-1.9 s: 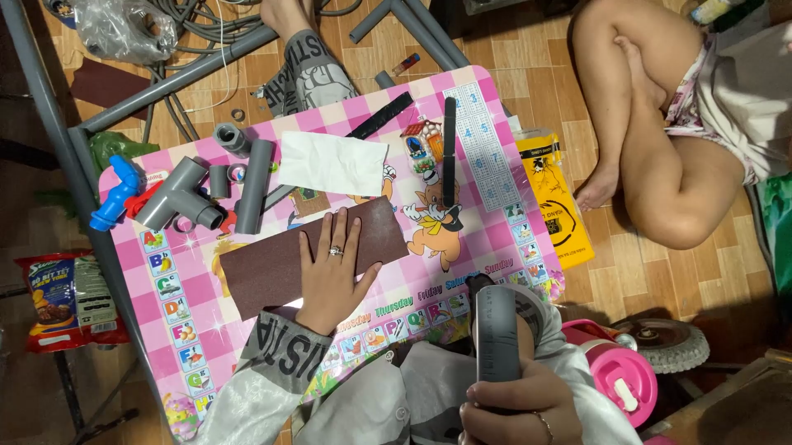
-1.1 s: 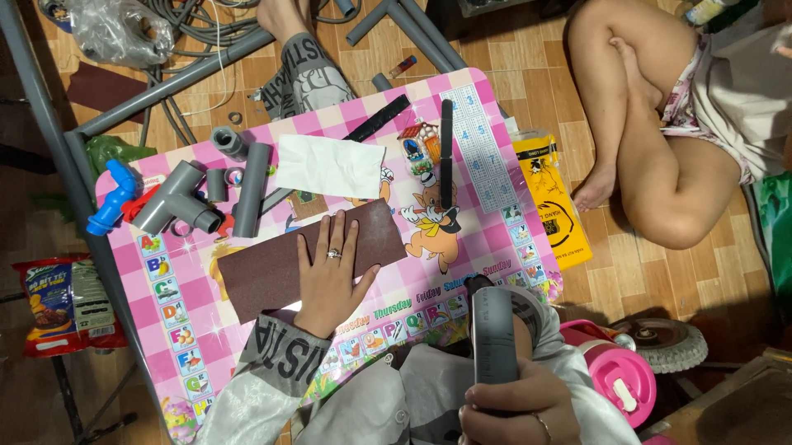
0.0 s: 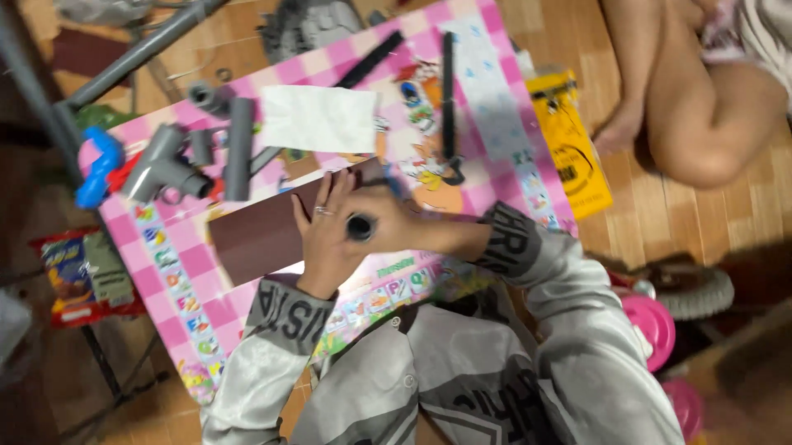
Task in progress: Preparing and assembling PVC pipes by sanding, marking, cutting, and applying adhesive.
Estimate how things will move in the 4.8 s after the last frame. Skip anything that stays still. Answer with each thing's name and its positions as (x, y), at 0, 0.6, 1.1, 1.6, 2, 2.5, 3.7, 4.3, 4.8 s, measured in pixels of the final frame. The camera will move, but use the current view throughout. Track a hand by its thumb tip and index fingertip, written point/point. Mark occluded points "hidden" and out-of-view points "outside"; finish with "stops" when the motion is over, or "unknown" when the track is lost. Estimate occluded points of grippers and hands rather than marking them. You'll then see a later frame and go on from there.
grey PVC pipe piece: (363, 224) (356, 203) (355, 213) (359, 212) (362, 213) (365, 208) (375, 208) (388, 193) (437, 135)
yellow plastic packet: (569, 143) (569, 143) (583, 134) (585, 147) (581, 153) (586, 148) (555, 156) stops
left hand: (383, 232)/(355, 180) (382, 214)/(372, 186) (384, 219)/(378, 199) (389, 216)/(382, 204) (389, 216)/(382, 203) (390, 216)/(380, 198) (379, 226)/(356, 176) (383, 230)/(361, 178) (394, 233)/(360, 184)
right hand: (342, 252)/(341, 228) (645, 178)/(648, 130) (528, 149)/(524, 136) (558, 132)/(552, 113) (556, 113)/(549, 103) (556, 88)/(549, 91) (391, 223)/(372, 204) (381, 204)/(376, 185) (455, 161)/(445, 114)

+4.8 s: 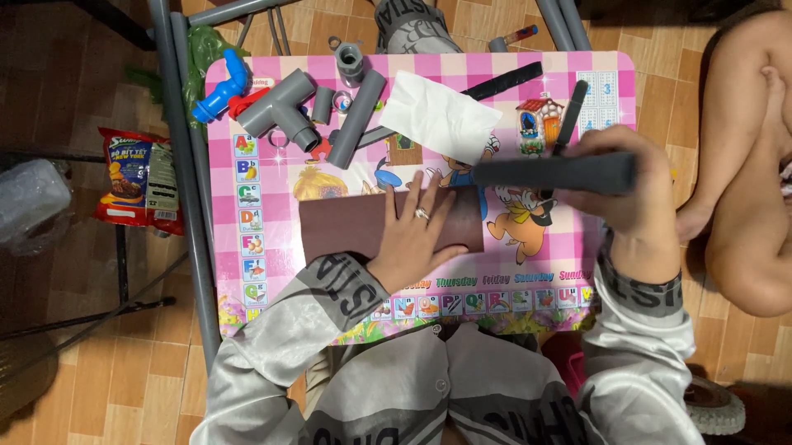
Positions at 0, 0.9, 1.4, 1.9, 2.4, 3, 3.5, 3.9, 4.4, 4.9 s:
grey PVC pipe piece: (557, 173) (528, 174) (511, 211) (505, 206) (547, 162) (510, 206) (501, 212) (495, 226) (499, 233) (510, 218)
right hand: (563, 202)/(576, 157) (529, 161)/(514, 177) (476, 215)/(480, 198) (473, 206)/(476, 179) (530, 170)/(518, 165) (472, 224)/(473, 208) (468, 229)/(470, 210) (467, 243)/(469, 228) (462, 246)/(463, 232) (473, 227)/(472, 204)

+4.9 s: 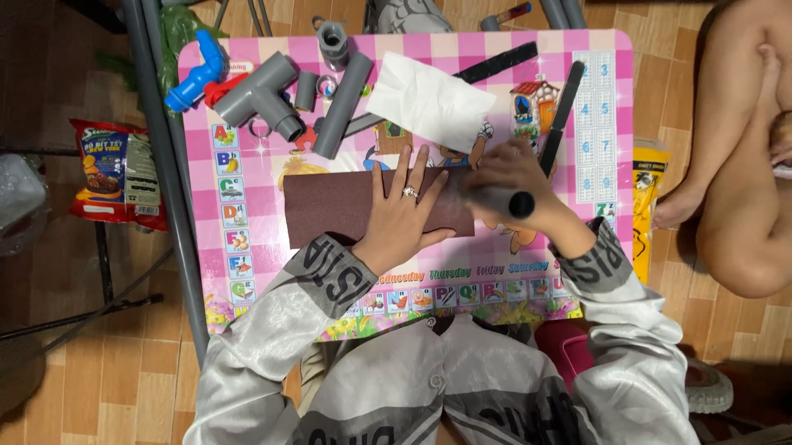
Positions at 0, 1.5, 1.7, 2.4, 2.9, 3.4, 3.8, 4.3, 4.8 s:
grey PVC pipe piece: (502, 200) (484, 217) (488, 189) (481, 215) (509, 193) (503, 219) (533, 194) (502, 213) (494, 222)
left hand: (453, 232)/(447, 172) (461, 248)/(446, 173) stops
right hand: (464, 210)/(464, 187) (451, 236)/(447, 205) (453, 209)/(459, 188) (452, 232)/(450, 212) (479, 199)/(484, 167) (470, 234)/(460, 217) (492, 211)/(478, 181) (471, 237)/(470, 210) (468, 245)/(466, 221)

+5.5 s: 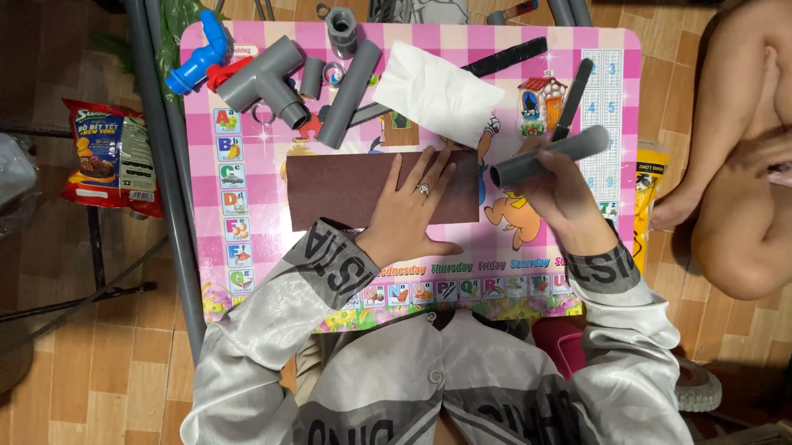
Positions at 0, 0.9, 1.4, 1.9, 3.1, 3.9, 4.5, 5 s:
grey PVC pipe piece: (548, 156) (507, 183) (505, 181) (495, 198) (525, 158) (496, 171) (486, 183) (491, 184)
right hand: (544, 151)/(530, 158) (478, 203)/(477, 175) (475, 202)/(469, 174) (465, 214)/(464, 190) (491, 189)/(506, 157) (467, 195)/(478, 167) (457, 203)/(461, 185) (459, 200)/(465, 172)

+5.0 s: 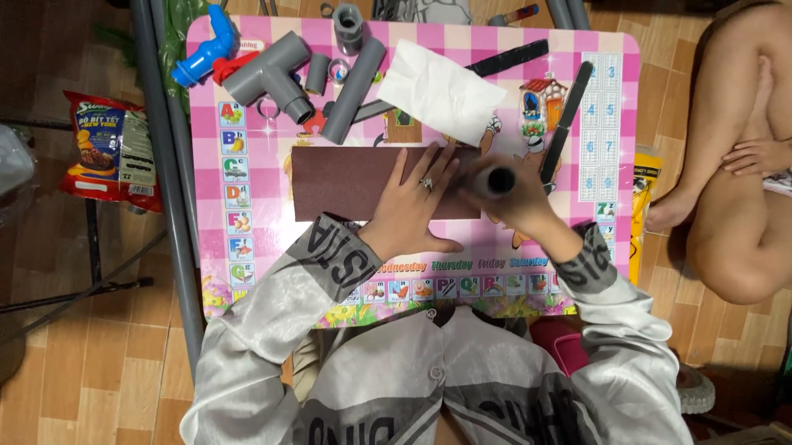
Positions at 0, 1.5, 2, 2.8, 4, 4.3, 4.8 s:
grey PVC pipe piece: (493, 182) (489, 200) (483, 210) (535, 159) (493, 185) (486, 198) (497, 189)
right hand: (461, 198)/(467, 170) (467, 217)/(462, 199) (455, 217)/(447, 202) (495, 177)/(505, 155) (464, 203)/(472, 177) (460, 218)/(460, 195) (470, 208)/(466, 183)

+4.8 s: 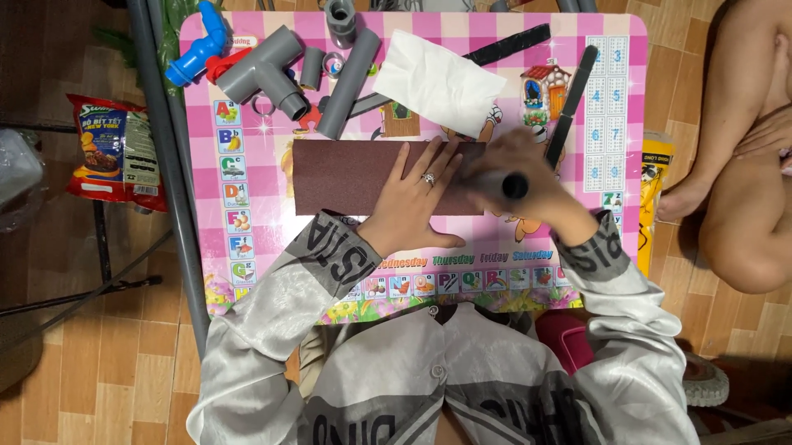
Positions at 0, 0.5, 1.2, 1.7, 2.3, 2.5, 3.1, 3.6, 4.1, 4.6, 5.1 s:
grey PVC pipe piece: (500, 184) (507, 178) (525, 171) (519, 188) (529, 201) (530, 204) (530, 220) (530, 222) (527, 226) (510, 239) (543, 198)
left hand: (469, 243)/(460, 155) (469, 243)/(462, 153) (472, 215)/(465, 157) (464, 201)/(466, 171) (473, 207)/(472, 171) (472, 204)/(474, 175) (469, 216)/(471, 193) (466, 216)/(468, 197) (464, 214)/(468, 198) (458, 194)/(460, 194) (442, 172)/(443, 185)
right hand: (472, 203)/(468, 178) (478, 200)/(480, 170) (495, 194)/(490, 166) (498, 202)/(488, 189) (495, 213)/(474, 179) (485, 209)/(478, 181) (491, 220)/(483, 201) (488, 225)/(481, 203) (482, 230)/(472, 206) (468, 230)/(466, 213) (495, 191)/(506, 171)

